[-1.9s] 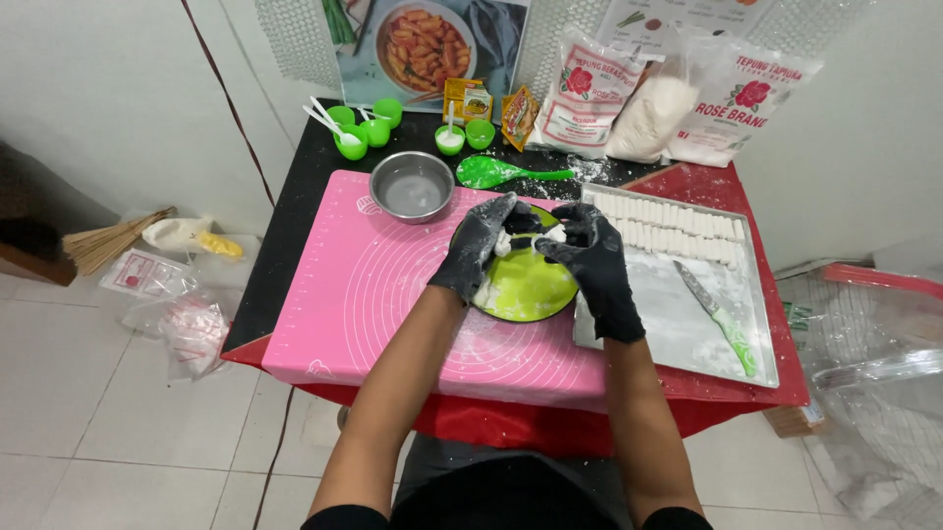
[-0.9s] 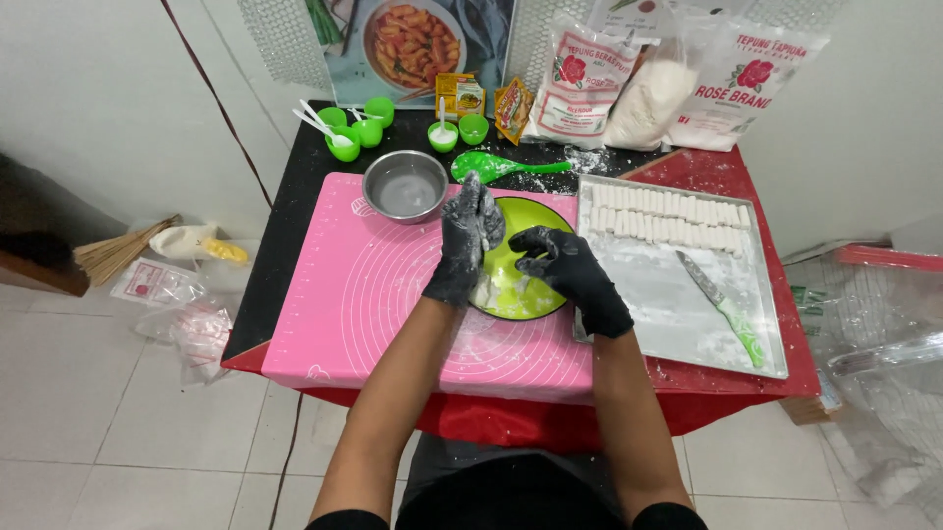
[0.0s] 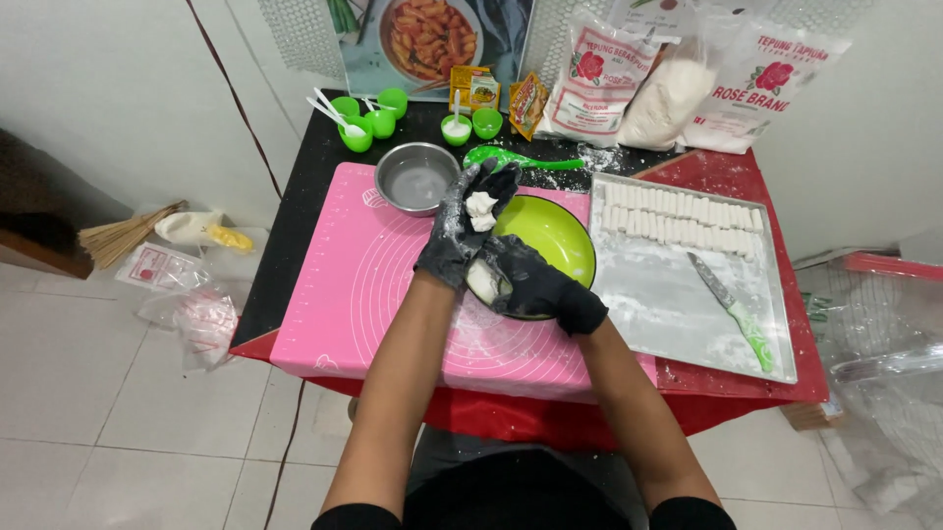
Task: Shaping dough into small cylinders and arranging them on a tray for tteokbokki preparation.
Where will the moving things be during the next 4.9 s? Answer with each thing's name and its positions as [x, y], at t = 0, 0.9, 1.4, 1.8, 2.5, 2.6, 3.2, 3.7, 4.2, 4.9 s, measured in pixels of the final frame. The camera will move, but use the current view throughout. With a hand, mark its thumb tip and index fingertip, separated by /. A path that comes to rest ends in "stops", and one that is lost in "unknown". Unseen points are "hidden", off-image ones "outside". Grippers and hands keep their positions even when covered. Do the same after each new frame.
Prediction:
small piece of white dough: [480, 211] [489, 216] [483, 215] [488, 215] [488, 217] [489, 217] [489, 219] [491, 220] [495, 222] [500, 222]
large lump of white dough: [483, 281] [502, 297] [507, 297] [504, 298] [502, 301] [500, 299] [502, 301] [512, 307] [508, 293] [527, 304]
left hand: [473, 158]/[494, 167] [484, 162]/[501, 170] [484, 166]/[501, 173] [493, 161]/[518, 174] [487, 163]/[506, 181] [489, 161]/[511, 174] [489, 170]/[513, 179] [493, 177]/[518, 180] [494, 183]/[520, 180] [498, 185]/[524, 177]
right hand: [481, 311]/[480, 247] [482, 278]/[488, 257] [498, 275]/[498, 252] [508, 282]/[505, 262] [510, 291]/[511, 275] [494, 287]/[494, 270] [494, 290]/[490, 265] [517, 285]/[508, 275] [490, 286]/[504, 276] [539, 312]/[535, 281]

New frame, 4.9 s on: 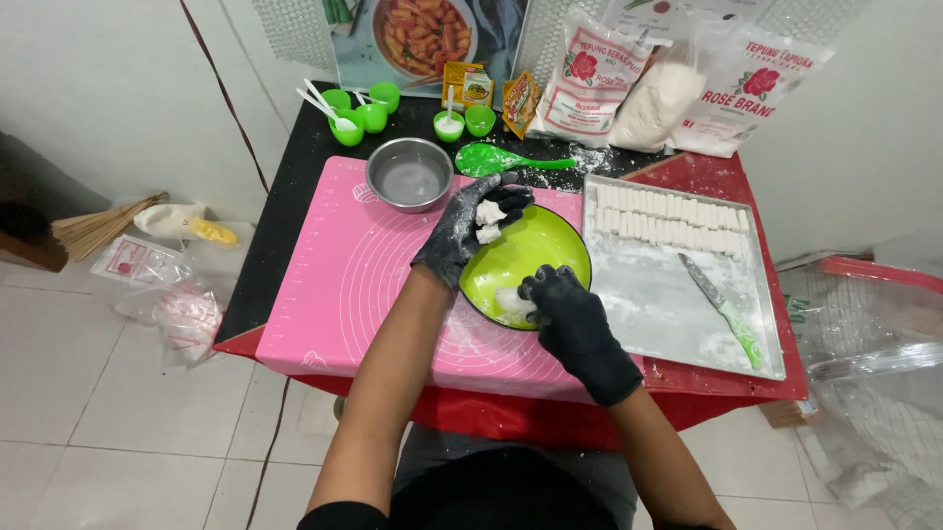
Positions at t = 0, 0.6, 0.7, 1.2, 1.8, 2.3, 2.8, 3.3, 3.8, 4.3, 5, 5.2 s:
large lump of white dough: [516, 303] [518, 276] stops
left hand: [488, 183]/[514, 175] [491, 170]/[511, 172] [496, 173]/[511, 188] [514, 183]/[521, 215] [470, 166]/[483, 202] [481, 177]/[515, 193] [517, 175]/[538, 197] [505, 169]/[538, 193] [526, 182]/[538, 197] [507, 174]/[502, 217] [499, 181]/[537, 202] [499, 188]/[563, 204]
right hand: [528, 311]/[524, 279] [513, 256]/[522, 226] [500, 258]/[504, 233] [507, 236]/[511, 229] [381, 200]/[387, 185] [475, 203]/[487, 203] [512, 221]/[512, 212] [499, 234]/[505, 222] [513, 229]/[507, 225] [548, 210]/[551, 197] [512, 212]/[512, 192] [571, 198]/[569, 199]

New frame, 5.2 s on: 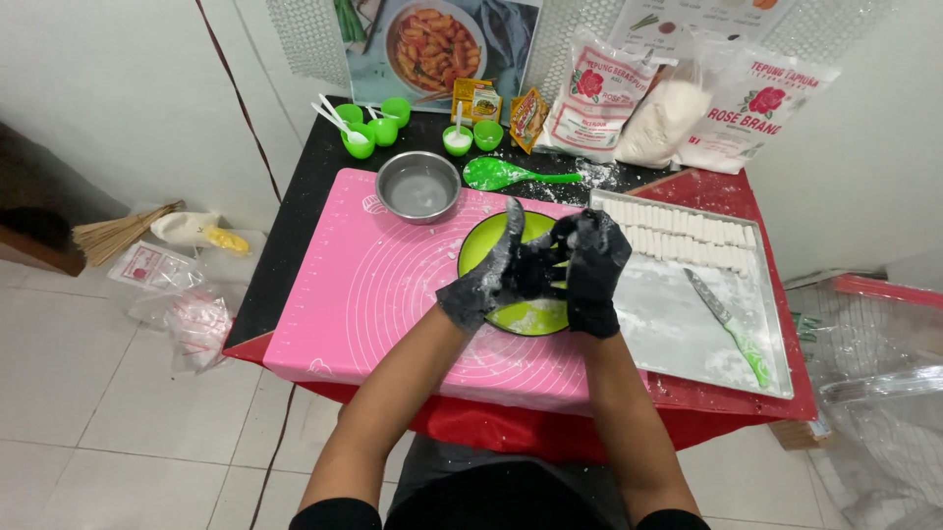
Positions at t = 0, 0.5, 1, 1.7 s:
left hand: [509, 205]/[571, 222] [520, 194]/[557, 227] [499, 189]/[507, 245] [477, 191]/[538, 181]
right hand: [580, 216]/[578, 217] [539, 208]/[543, 206] [540, 218]/[544, 213] [562, 213]/[568, 196]

